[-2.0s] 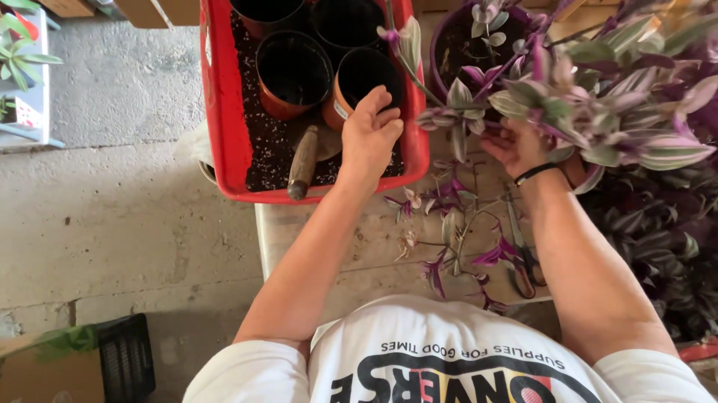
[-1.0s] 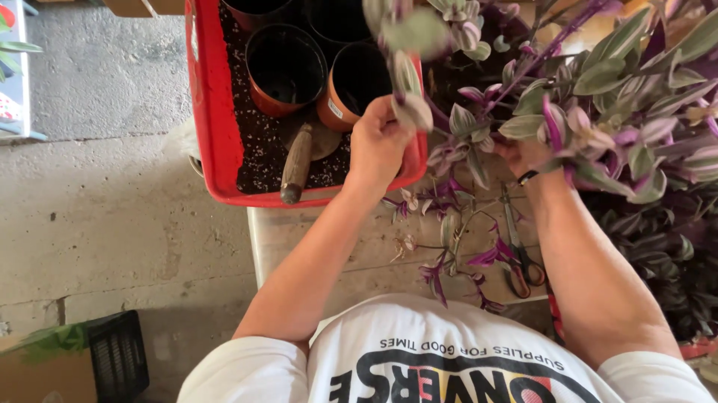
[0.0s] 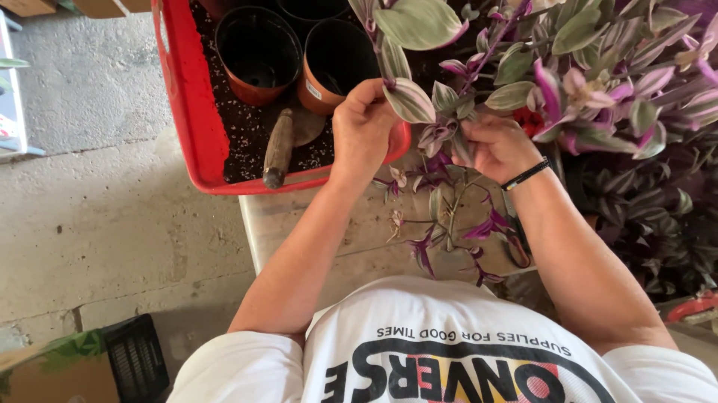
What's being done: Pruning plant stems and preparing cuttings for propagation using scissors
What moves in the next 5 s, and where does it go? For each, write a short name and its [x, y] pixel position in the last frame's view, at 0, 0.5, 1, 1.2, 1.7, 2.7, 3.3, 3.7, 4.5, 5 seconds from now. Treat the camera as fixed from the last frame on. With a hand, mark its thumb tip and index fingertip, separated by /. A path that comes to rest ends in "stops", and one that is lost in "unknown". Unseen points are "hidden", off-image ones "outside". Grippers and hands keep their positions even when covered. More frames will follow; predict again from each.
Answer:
variegated purple tradescantia plant in hanging pot: [527, 67] [536, 76] [547, 72] [562, 64] [606, 34] [593, 17] outside outside [599, 1] [607, 3]
left hand: [401, 99]/[403, 88] [409, 86]/[412, 74] [466, 88]/[461, 75] [486, 85]/[481, 71] [564, 68]/[567, 48] [481, 59]/[509, 47] [477, 18]/[506, 1] [490, 34]/[511, 17] [486, 25]/[498, 51] [506, 4]/outside
right hand: [462, 123]/[469, 127] [457, 133]/[462, 135] [475, 133]/[476, 121] [485, 121]/[476, 110] [507, 92]/[515, 103] [525, 38]/[523, 42] [505, 43]/[490, 41] [493, 28]/[491, 20] [478, 15]/[481, 16] [498, 69]/[488, 67]

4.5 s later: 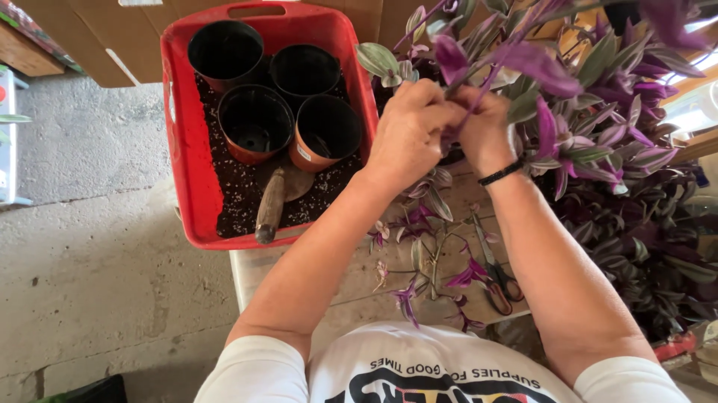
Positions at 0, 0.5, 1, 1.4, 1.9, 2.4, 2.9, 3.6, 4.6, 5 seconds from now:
variegated purple tradescantia plant in hanging pot: [527, 95] [533, 97] [536, 96] [552, 90] [559, 87] [560, 90] [561, 92] [554, 102] [575, 98] [610, 119]
left hand: [440, 112]/[451, 132] [454, 97]/[466, 65] [437, 96]/[438, 91] [445, 91]/[470, 52] [475, 94]/[479, 73] [471, 92]/[485, 66] [466, 86]/[482, 42] [449, 62]/[474, 39] [478, 82]/[509, 49] [603, 50]/outside
right hand: [437, 99]/[439, 100] [458, 141]/[448, 140] [474, 99]/[476, 66] [466, 91]/[476, 46] [474, 86]/[490, 41] [486, 77]/[488, 63] [493, 60]/[489, 58] [492, 88]/[491, 87] [451, 226]/[474, 201] outside

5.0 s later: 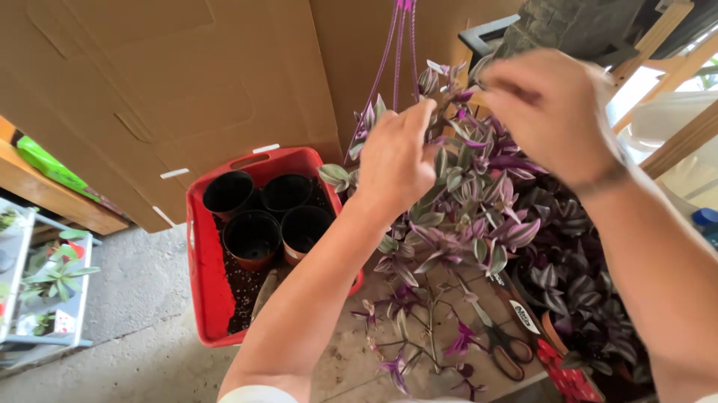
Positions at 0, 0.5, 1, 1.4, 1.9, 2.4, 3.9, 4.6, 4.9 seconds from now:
variegated purple tradescantia plant in hanging pot: [454, 185] [442, 181] [441, 185] [442, 187] [439, 188] stops
left hand: [432, 145]/[431, 109] [435, 134]/[449, 114] [442, 140]/[460, 123] [443, 140]/[467, 128] [438, 142]/[459, 133] [442, 145]/[467, 138] [447, 144]/[466, 141] [442, 145]/[465, 142] [440, 146]/[462, 146]
right hand: [492, 89]/[481, 100] [460, 91]/[455, 93] [497, 97]/[490, 103] [467, 122]/[469, 129] [484, 118]/[485, 106] [480, 136]/[481, 133] [474, 140]/[471, 137] [474, 142]/[470, 140] [488, 143]/[482, 151]

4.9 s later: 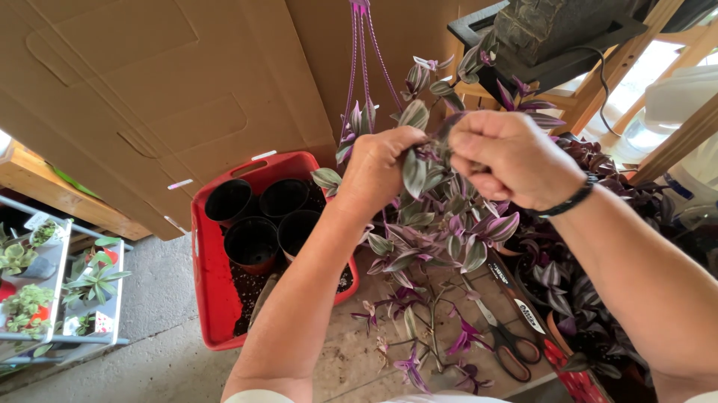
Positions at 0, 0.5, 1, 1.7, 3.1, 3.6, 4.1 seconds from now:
variegated purple tradescantia plant in hanging pot: [438, 188] [438, 189] [444, 178] [452, 185] [452, 185] [452, 185] [437, 177]
left hand: [416, 147]/[437, 145] [412, 153]/[434, 145] [407, 151]/[417, 120] [319, 286]/[323, 272] [308, 340]/[317, 331] [327, 329]/[338, 319] [347, 314]/[357, 308]
right hand: [461, 141]/[456, 149] [439, 140]/[429, 134] [477, 205]/[466, 218] [477, 337]/[469, 339] [415, 362]/[410, 356] outside [458, 265]/[457, 258]

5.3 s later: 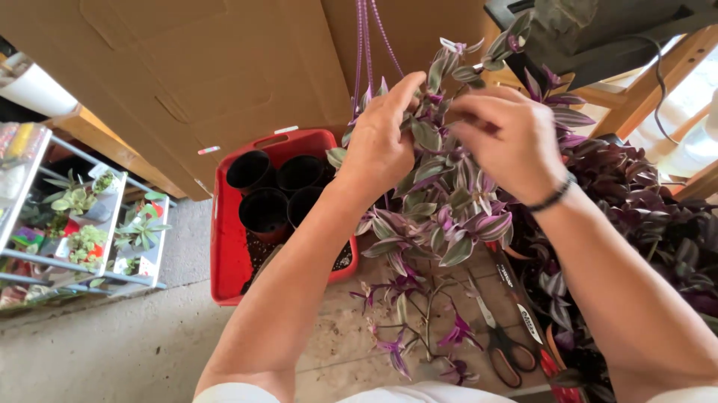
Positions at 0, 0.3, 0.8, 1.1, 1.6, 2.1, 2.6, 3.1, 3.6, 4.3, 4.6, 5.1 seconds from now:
variegated purple tradescantia plant in hanging pot: [443, 168] [441, 171] [440, 173] [441, 174] [442, 174] [440, 178] [439, 172] [438, 172] [437, 171] [444, 169] [445, 169] [468, 137]
left hand: [406, 131]/[423, 78] [404, 126]/[427, 78] [403, 126]/[413, 117] [403, 130]/[416, 127] [404, 129]/[426, 128] [408, 132]/[432, 122] [400, 140]/[424, 132] [395, 145]/[425, 135] [392, 147]/[427, 137] [400, 133]/[419, 121] [402, 131]/[420, 126] [406, 131]/[424, 115]
right hand: [449, 128]/[452, 111] [427, 124]/[434, 103] [439, 123]/[435, 123] [442, 130]/[437, 127] [443, 139]/[439, 135] [433, 125]/[430, 125] [456, 104]/[444, 103] [459, 99]/[451, 112] [447, 114]/[435, 117] [470, 117]/[475, 130] [459, 135]/[457, 137] [447, 182]/[440, 188]

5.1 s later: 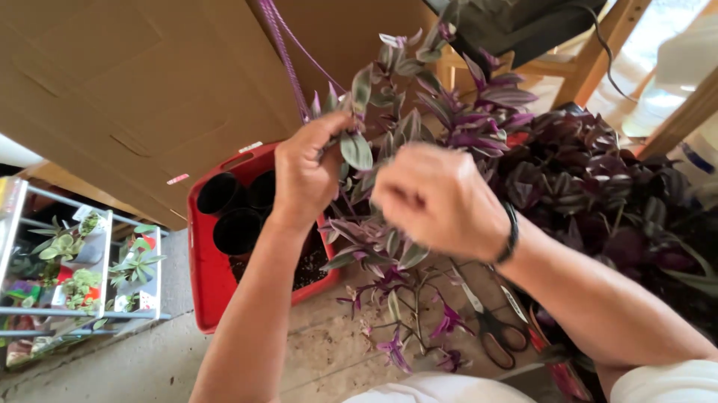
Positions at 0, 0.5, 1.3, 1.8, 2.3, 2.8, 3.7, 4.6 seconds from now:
variegated purple tradescantia plant in hanging pot: [404, 140] [396, 169] [391, 183] [407, 172] [399, 175] [392, 179] stops
left hand: [344, 142]/[355, 125] [295, 192]/[286, 171] [340, 248]/[348, 252] [408, 225]/[416, 210] [425, 229]/[435, 231] [404, 233]/[419, 237] [420, 225]/[428, 229] [427, 228]/[438, 227]
right hand: [385, 191]/[379, 199] [426, 328]/[416, 321] [452, 194]/[450, 177] [443, 221]/[440, 210] [432, 229]/[432, 228] [456, 233]/[445, 229] [451, 222]/[445, 219] [458, 211]/[455, 211]

